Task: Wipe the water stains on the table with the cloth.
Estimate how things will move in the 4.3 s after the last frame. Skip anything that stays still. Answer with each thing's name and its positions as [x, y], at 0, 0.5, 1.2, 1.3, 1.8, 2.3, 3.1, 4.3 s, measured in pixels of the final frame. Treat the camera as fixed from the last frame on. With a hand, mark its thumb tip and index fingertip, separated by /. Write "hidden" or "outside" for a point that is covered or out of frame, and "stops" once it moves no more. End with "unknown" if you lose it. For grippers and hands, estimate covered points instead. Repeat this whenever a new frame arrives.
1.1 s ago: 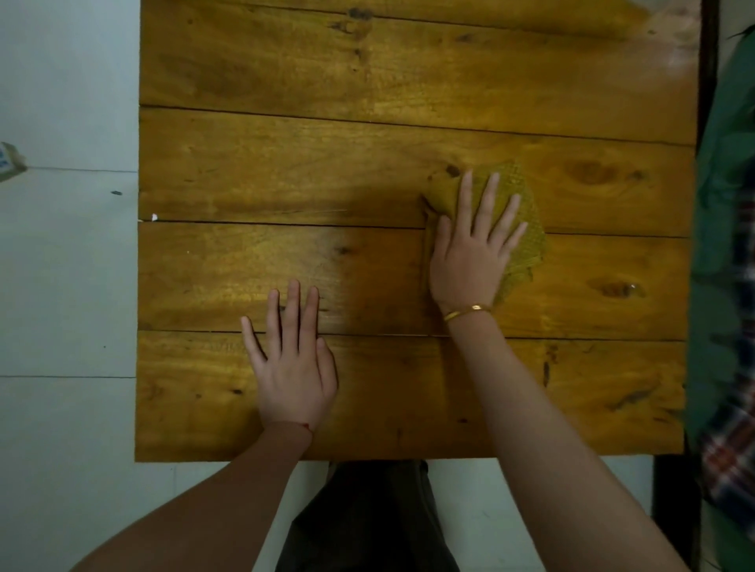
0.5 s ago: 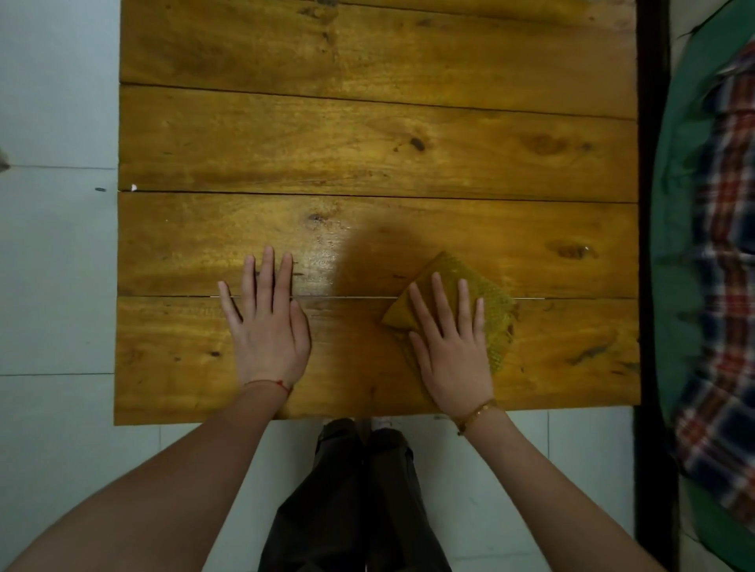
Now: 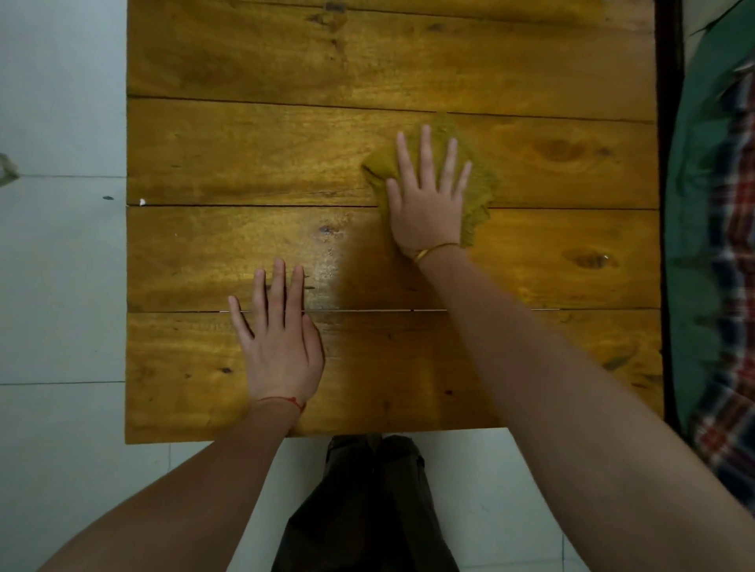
mustard yellow cloth: [427, 186] [393, 329] [405, 369] [407, 368] [409, 375] [376, 362] outside outside
left hand: [304, 317]/[291, 270] [300, 313]/[292, 269] [360, 371]/[344, 369] [357, 372]/[344, 370] [372, 389]/[361, 393] [328, 374]/[311, 368] outside [134, 27]/outside
right hand: [393, 180]/[407, 139] [356, 358]/[358, 310] [434, 394]/[442, 422] [426, 394]/[432, 425] [404, 395]/[419, 402] [407, 357]/[399, 352] outside outside

